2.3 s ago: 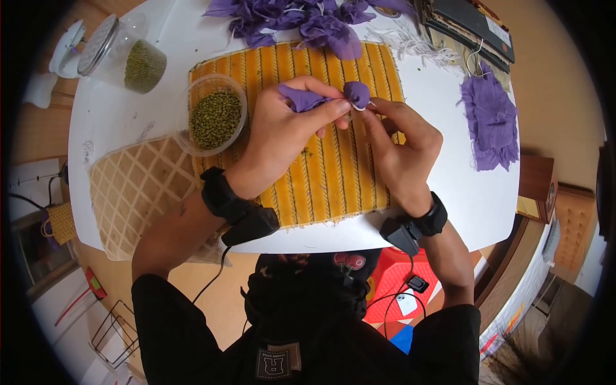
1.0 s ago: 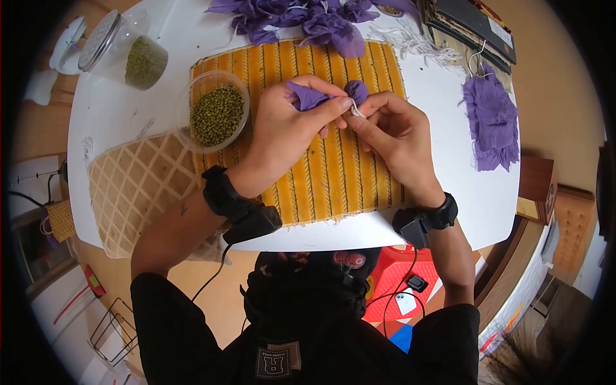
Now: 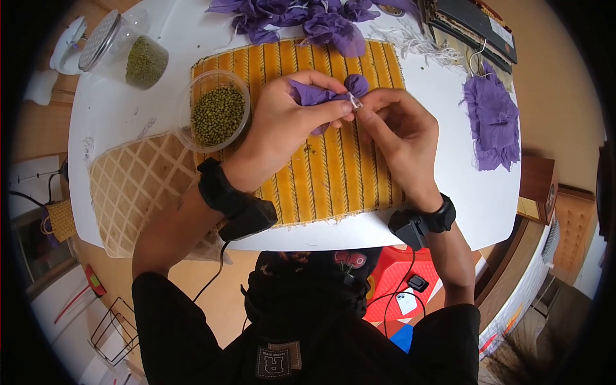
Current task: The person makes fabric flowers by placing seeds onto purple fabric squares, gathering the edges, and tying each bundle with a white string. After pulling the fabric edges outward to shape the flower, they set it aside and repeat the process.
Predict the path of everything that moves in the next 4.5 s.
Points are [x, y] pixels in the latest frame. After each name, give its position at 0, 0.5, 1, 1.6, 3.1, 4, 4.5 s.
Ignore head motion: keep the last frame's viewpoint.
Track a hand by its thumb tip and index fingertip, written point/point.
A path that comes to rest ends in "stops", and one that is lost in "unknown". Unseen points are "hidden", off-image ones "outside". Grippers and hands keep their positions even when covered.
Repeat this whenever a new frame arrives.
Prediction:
purple fabric flower bundle: [325, 94] [328, 94] [341, 113] [350, 121] hidden hidden hidden
white string: [354, 102] [361, 104] [369, 121] [378, 108] hidden hidden hidden
left hand: [347, 108]/[345, 95] [346, 108]/[345, 96] [362, 130]/[363, 117] [366, 140]/[368, 127] [349, 81]/[362, 88] [327, 63]/[340, 70] [353, 119]/[357, 107]
right hand: [363, 111]/[360, 101] [379, 99]/[374, 99] [388, 93]/[384, 94] [396, 89]/[390, 91] [324, 170]/[319, 153] [320, 166]/[314, 156] [218, 96]/[208, 85]

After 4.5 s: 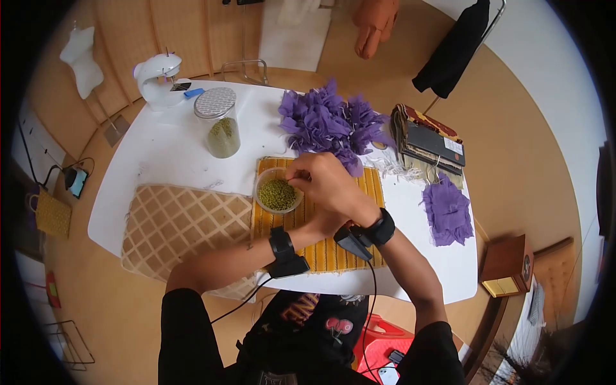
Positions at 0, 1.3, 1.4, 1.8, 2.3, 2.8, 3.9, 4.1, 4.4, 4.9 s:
purple fabric square: [448, 211] [448, 211] [448, 211] [448, 211] [448, 211] [449, 218] [350, 229] [349, 233] [345, 236] [356, 209]
left hand: [354, 210]/[356, 204] [355, 213]/[359, 215] [355, 212]/[359, 214] [358, 211]/[361, 213] [422, 225]/[420, 227] [447, 211]/[449, 203] [359, 194]/[365, 200] [355, 196]/[363, 204] [357, 202]/[363, 204] [364, 206]/[371, 202]
right hand: [297, 181]/[294, 174] [313, 376]/[291, 377] [316, 380]/[298, 380] [307, 371]/[302, 369] [295, 367]/[292, 366] [302, 364]/[301, 362] [377, 221]/[376, 205] [382, 210]/[382, 203] [370, 226]/[367, 206] [373, 193]/[372, 189]

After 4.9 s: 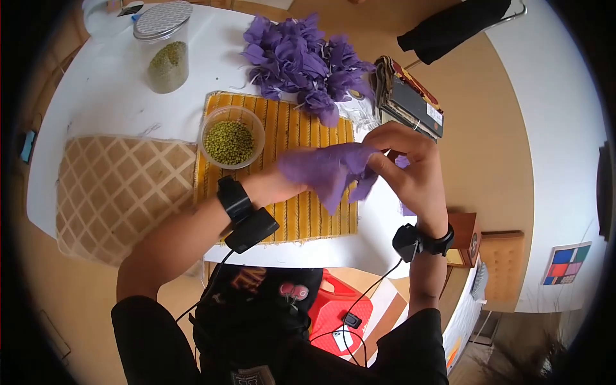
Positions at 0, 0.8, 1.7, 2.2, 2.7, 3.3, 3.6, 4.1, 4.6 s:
purple fabric square: [329, 169] [344, 140] [312, 166] [307, 179] [292, 196] [295, 193] [298, 183] [303, 176] [295, 175]
pinch of green seeds: hidden hidden hidden hidden hidden [220, 150] [224, 145] [297, 145] [302, 169]
left hand: [340, 166]/[347, 162] [335, 153]/[344, 165] [322, 151]/[336, 156] [295, 140]/[315, 157] [306, 179]/[317, 153] [298, 172]/[299, 136] [299, 173]/[305, 137] [285, 136]/[312, 146] [310, 129]/[334, 154]
right hand: [366, 157]/[364, 152] [391, 134]/[380, 145] [322, 187]/[312, 174] [307, 145]/[304, 137] [232, 160]/[213, 148] [230, 147]/[221, 138] [232, 146]/[229, 141] [301, 148]/[294, 144] [314, 168]/[308, 161]

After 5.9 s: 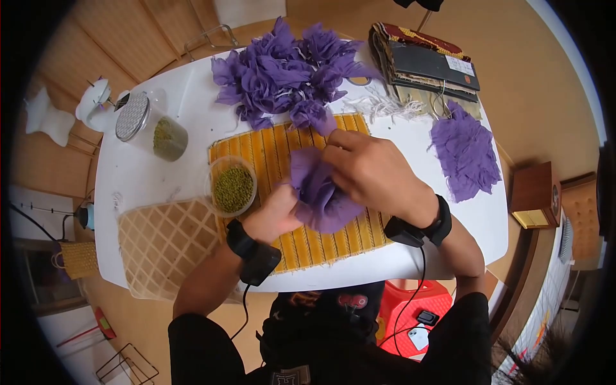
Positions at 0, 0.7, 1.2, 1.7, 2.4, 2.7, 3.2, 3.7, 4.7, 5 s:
purple fabric square: [322, 193] [327, 190] [337, 194] [345, 202] [331, 202] [343, 192] [327, 203] [328, 200] [321, 206] [320, 207]
left hand: [303, 160]/[331, 163] [322, 168]/[341, 176] [331, 184]/[346, 184] [334, 180]/[338, 193] [334, 189]/[343, 196] [332, 184]/[340, 193] [332, 184]/[340, 192] [333, 185]/[343, 191] [325, 189]/[338, 175] [327, 191]/[340, 180]
right hand: [337, 176]/[336, 166] [345, 215]/[336, 199] [350, 194]/[348, 159] [354, 185]/[351, 180] [346, 204]/[341, 194] [367, 172]/[365, 162] [335, 218]/[327, 177] [354, 205]/[347, 180] [353, 198]/[347, 191] [354, 198]/[346, 189]

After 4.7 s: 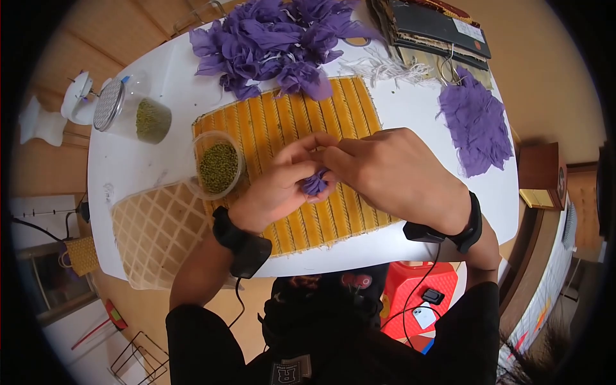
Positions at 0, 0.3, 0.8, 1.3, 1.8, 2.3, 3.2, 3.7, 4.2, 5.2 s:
purple fabric square: [315, 183] [313, 183] [336, 180] [354, 169] [318, 178] [321, 184] [344, 141] [316, 182] [332, 159] [334, 137]
left hand: [319, 162]/[334, 145] [321, 165]/[337, 151] [328, 153]/[346, 177] [339, 166]/[346, 171] [322, 164]/[336, 172] [329, 168]/[338, 187] [326, 160]/[333, 172] [323, 155]/[330, 176] [340, 173]/[338, 154] [326, 159]/[323, 156]
right hand: [352, 173]/[345, 164] [353, 173]/[344, 161] [357, 169]/[360, 160] [339, 151]/[356, 167] [327, 197]/[336, 168] [348, 183]/[358, 172] [361, 126]/[360, 103] [351, 172]/[347, 157] [348, 148]/[348, 152] [398, 77]/[389, 66]

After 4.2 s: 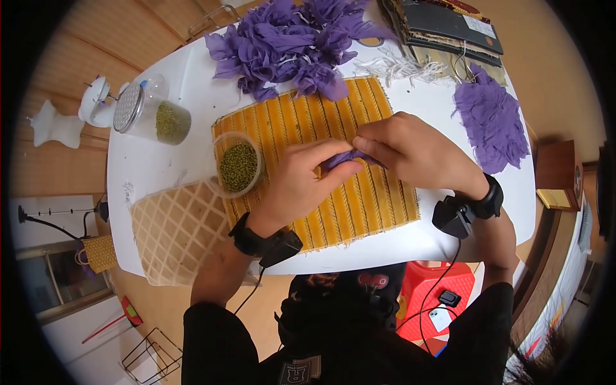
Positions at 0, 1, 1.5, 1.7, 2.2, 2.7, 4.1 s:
purple fabric square: [348, 158] [350, 137] [345, 134] [343, 133] [331, 125] [318, 122] [312, 134]
white string: hidden hidden hidden [394, 78] [412, 45] [361, 185] [341, 171]
left hand: [357, 172]/[354, 153] [343, 158]/[341, 155] [342, 156]/[338, 157] [341, 154]/[336, 157] [338, 149]/[336, 148] [336, 146]/[336, 138] [338, 162]/[342, 146]
right hand: [364, 147]/[365, 150] [412, 76]/[403, 65] [407, 80]/[402, 72] [406, 80]/[401, 73] [421, 49]/[424, 44] [384, 164]/[373, 157] [357, 146]/[360, 140]

